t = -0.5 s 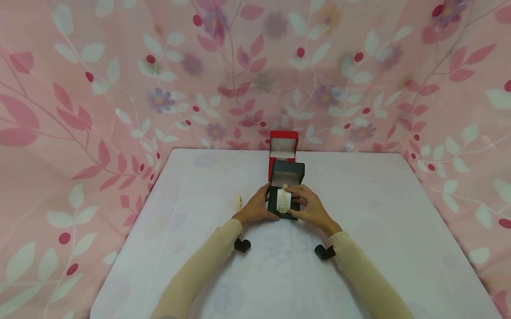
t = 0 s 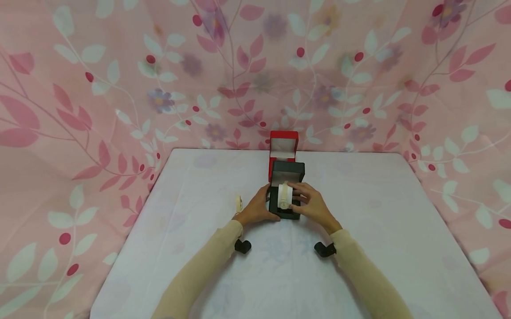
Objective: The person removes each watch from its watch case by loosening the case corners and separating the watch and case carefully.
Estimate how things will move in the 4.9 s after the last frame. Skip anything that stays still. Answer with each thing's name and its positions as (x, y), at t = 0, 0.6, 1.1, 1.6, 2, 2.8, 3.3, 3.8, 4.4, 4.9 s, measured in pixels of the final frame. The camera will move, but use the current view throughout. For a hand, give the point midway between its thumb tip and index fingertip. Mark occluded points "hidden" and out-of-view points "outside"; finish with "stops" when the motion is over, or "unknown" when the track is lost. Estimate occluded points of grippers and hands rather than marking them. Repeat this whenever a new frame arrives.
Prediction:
gold wristwatch with white dial: (284, 204) (286, 199) (283, 198) (280, 197) (279, 200) (278, 200) stops
left hand: (275, 201) (277, 197) (285, 199) (283, 198) (282, 201) (281, 201) (279, 203) stops

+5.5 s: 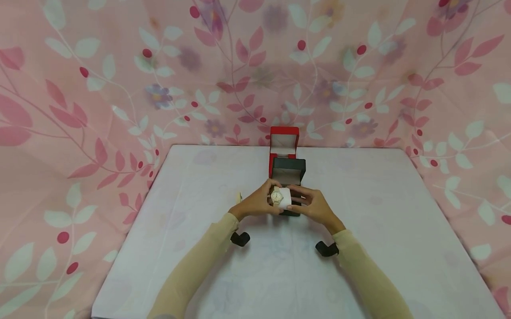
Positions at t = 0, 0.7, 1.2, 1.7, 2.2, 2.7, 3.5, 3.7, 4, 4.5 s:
gold wristwatch with white dial: (276, 197) (275, 194) (273, 194) (256, 186) (251, 177) (244, 169) (245, 170) (246, 171) (244, 175) (244, 179)
left hand: (280, 200) (279, 195) (278, 195) (266, 188) (258, 178) (249, 169) (248, 169) (249, 170) (247, 173) (246, 173)

